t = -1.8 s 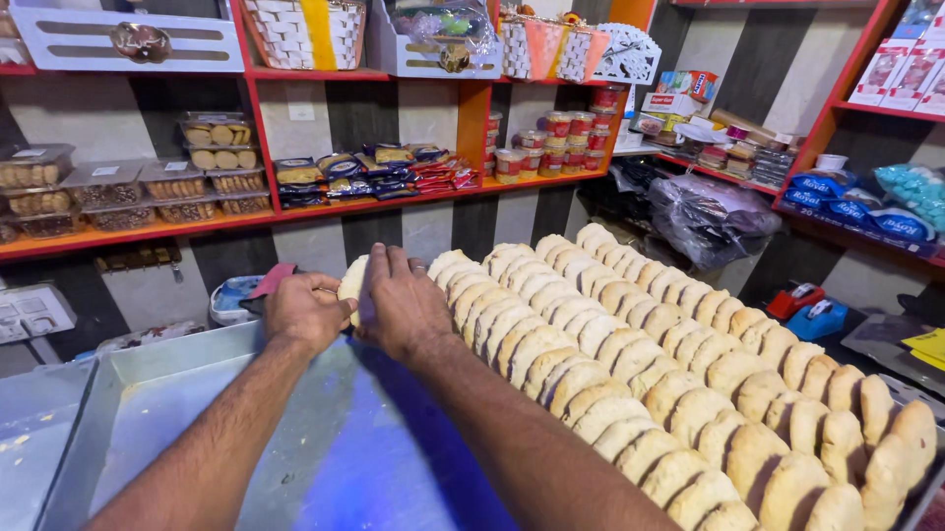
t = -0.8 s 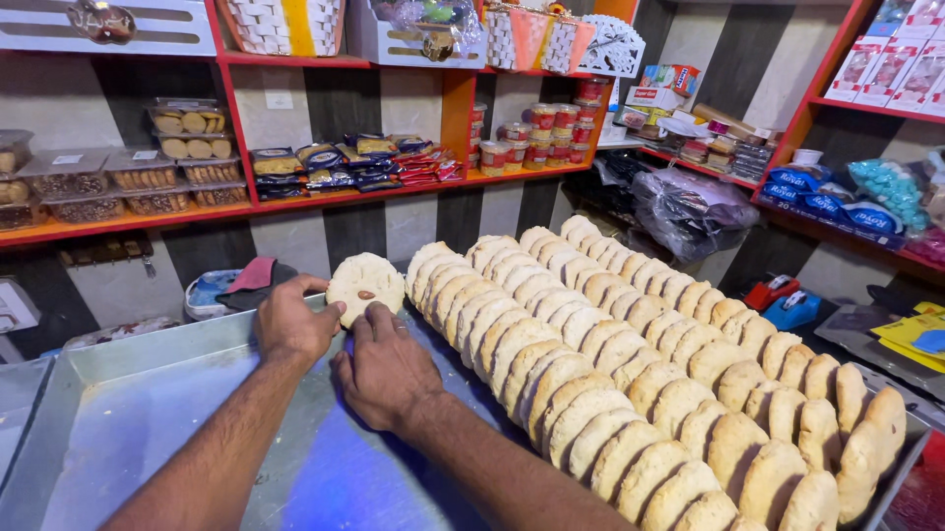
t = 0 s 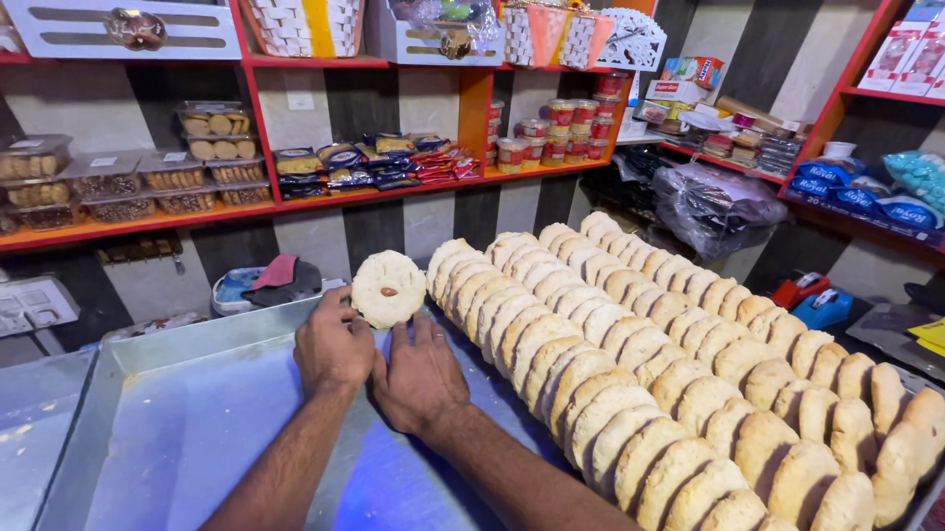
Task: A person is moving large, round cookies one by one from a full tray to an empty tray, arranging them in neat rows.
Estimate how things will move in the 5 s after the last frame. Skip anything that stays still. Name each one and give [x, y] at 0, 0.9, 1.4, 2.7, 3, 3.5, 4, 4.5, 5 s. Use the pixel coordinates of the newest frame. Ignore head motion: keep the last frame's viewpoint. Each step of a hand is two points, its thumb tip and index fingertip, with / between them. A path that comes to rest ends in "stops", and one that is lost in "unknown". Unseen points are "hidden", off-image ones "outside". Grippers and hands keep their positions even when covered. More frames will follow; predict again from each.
left hand: [357, 321]/[357, 292] [354, 328]/[349, 303] [362, 329]/[353, 305] [353, 330]/[351, 308] [346, 342]/[342, 330] [377, 439]/[373, 447] outside unknown
right hand: [375, 354]/[402, 326] [374, 354]/[401, 335] [377, 354]/[404, 346] [384, 343]/[406, 330] [389, 372]/[400, 355] [410, 462]/[417, 471] outside unknown

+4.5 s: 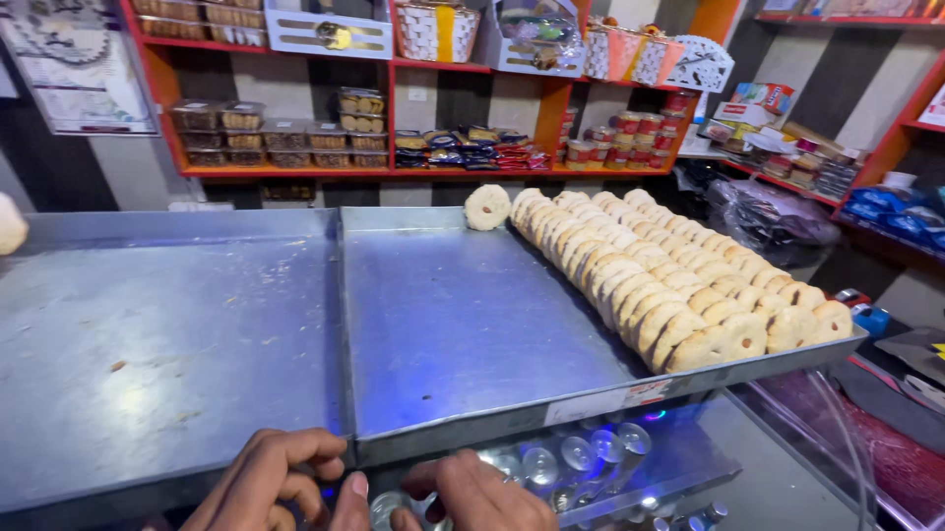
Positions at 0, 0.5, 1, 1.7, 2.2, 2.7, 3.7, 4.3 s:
left hand: [362, 479]/[347, 440] outside unknown
right hand: [396, 496]/[410, 494] outside unknown

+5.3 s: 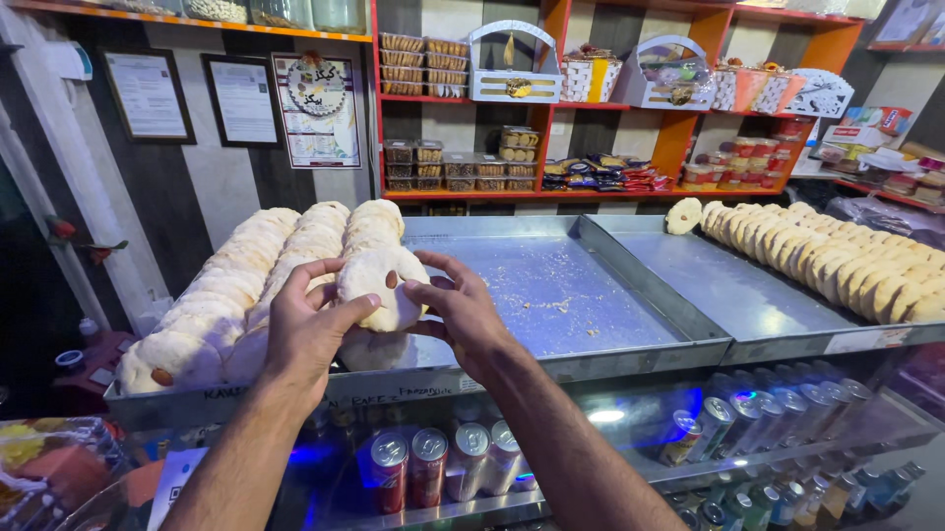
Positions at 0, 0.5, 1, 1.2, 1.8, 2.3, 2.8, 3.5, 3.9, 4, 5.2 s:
round almond cookie with two slits: [384, 286] [371, 295] [358, 338] [355, 389] [489, 473] [722, 436] [812, 377] [785, 291] [774, 264] [773, 251] [691, 218]
left hand: [378, 302]/[342, 263] [359, 306]/[335, 262] [342, 353]/[320, 293] [338, 403]/[319, 336] [489, 514]/[452, 405] [699, 472]/[656, 377] [790, 408]/[757, 331] [769, 317]/[757, 260] [759, 288]/[742, 238] [758, 272]/[735, 227] [672, 232]/[668, 227]
right hand: [405, 282]/[415, 259] [387, 299]/[403, 257] [382, 347]/[400, 287] [386, 401]/[409, 329] [517, 494]/[531, 413] [765, 453]/[745, 396] [843, 388]/[831, 346] [803, 301]/[802, 274] [791, 272]/[785, 247] [792, 255]/[780, 233] [699, 209]/[696, 202]

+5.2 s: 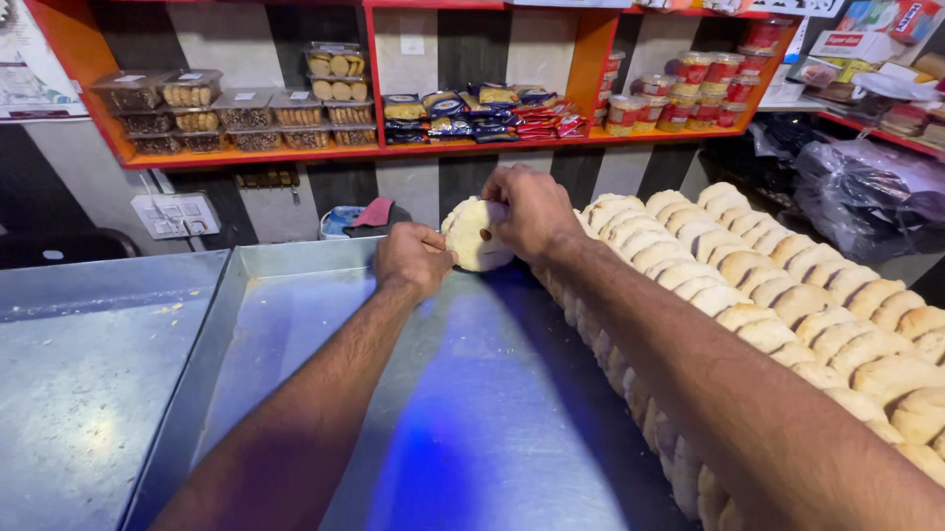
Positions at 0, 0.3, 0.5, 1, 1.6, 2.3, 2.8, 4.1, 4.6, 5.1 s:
left hand: [448, 261]/[448, 248] [451, 262]/[451, 251] [449, 263]/[447, 252] [452, 260]/[440, 251] [446, 261]/[437, 255] [427, 274]/[430, 262] [439, 350]/[444, 327] outside unknown
right hand: [496, 216]/[490, 201] [494, 218]/[491, 200] [495, 217]/[491, 200] [491, 233]/[496, 196] [508, 223]/[507, 189] [509, 245]/[517, 228] [507, 330]/[506, 337] outside unknown

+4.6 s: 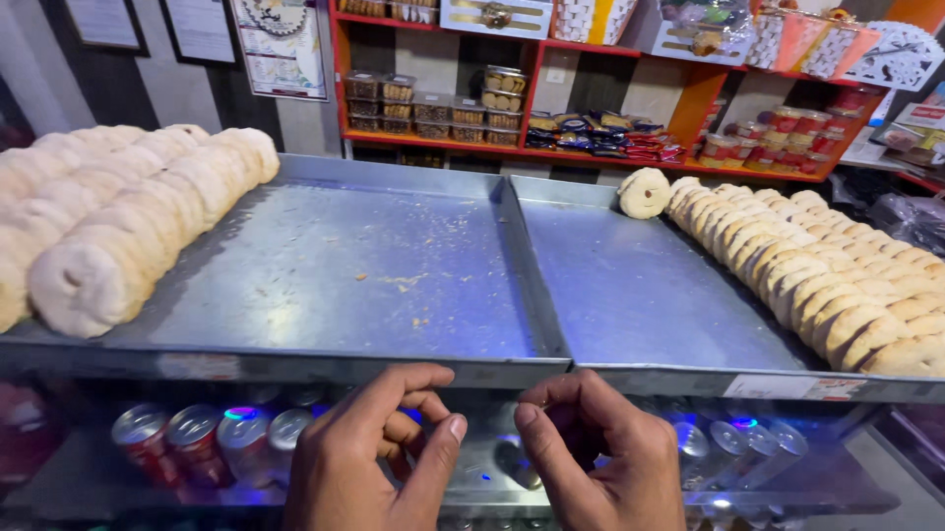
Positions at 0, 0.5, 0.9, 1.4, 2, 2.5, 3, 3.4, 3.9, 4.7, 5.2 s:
rough pale almond cookie: [80, 288] [80, 288] [80, 288] [80, 288] [80, 288] [83, 274] [93, 279] [89, 273] [89, 259] [121, 270] [123, 272]
left hand: [452, 422]/[455, 382] outside/[131, 484] [33, 475]/[48, 439] [20, 312]/[38, 290] [57, 280]/[81, 239] [100, 292]/[80, 265] [24, 273]/[80, 235] [16, 262]/[49, 219] [56, 285]/[69, 214] [116, 302]/[128, 241] [103, 276]/[113, 231]
right hand: [523, 408]/[523, 424] [247, 482]/[255, 504] [165, 422]/[173, 439] [124, 294]/[146, 288] [106, 274]/[151, 280] [46, 297]/[121, 292] [123, 294]/[166, 279] [136, 274]/[181, 266] [120, 263]/[166, 263] [122, 267]/[167, 246] [128, 271]/[172, 238]

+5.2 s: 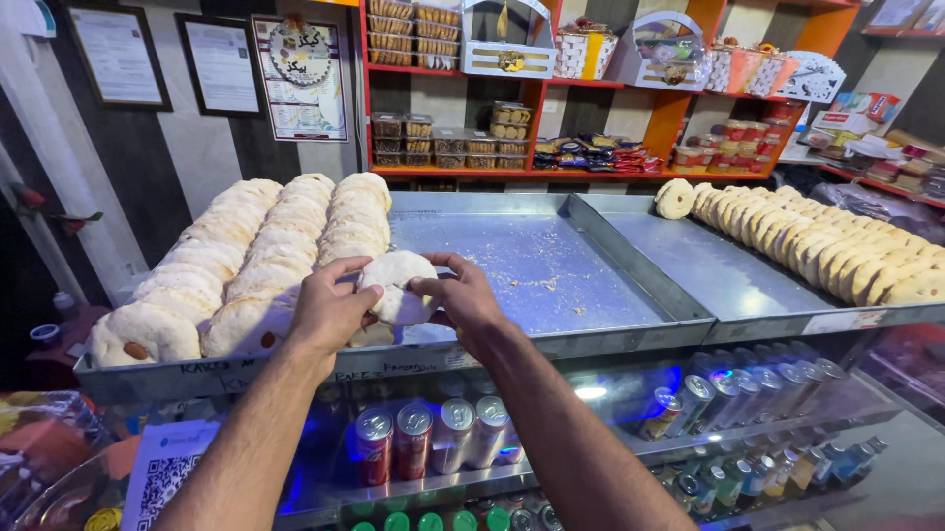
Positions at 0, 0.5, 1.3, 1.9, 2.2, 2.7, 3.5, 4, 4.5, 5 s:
rough pale almond cookie: [397, 288] [397, 282] [389, 320] [380, 444] [446, 460] [609, 447] [765, 397] [774, 316] [778, 261] [754, 216]
left hand: [384, 292]/[371, 258] [382, 294]/[358, 249] [364, 340]/[353, 281] [352, 473]/[337, 388] [433, 512]/[397, 401] [601, 491]/[548, 391] [758, 435]/[708, 350] [764, 346]/[744, 278] [775, 282]/[766, 227] [750, 229]/[744, 191]
right hand: [412, 284]/[417, 259] [412, 280]/[421, 247] [408, 324]/[424, 278] [395, 458]/[418, 390] [469, 471]/[486, 408] [645, 456]/[642, 406] [801, 407]/[799, 370] [801, 321]/[804, 298] [797, 269]/[796, 251] [769, 223]/[766, 197]

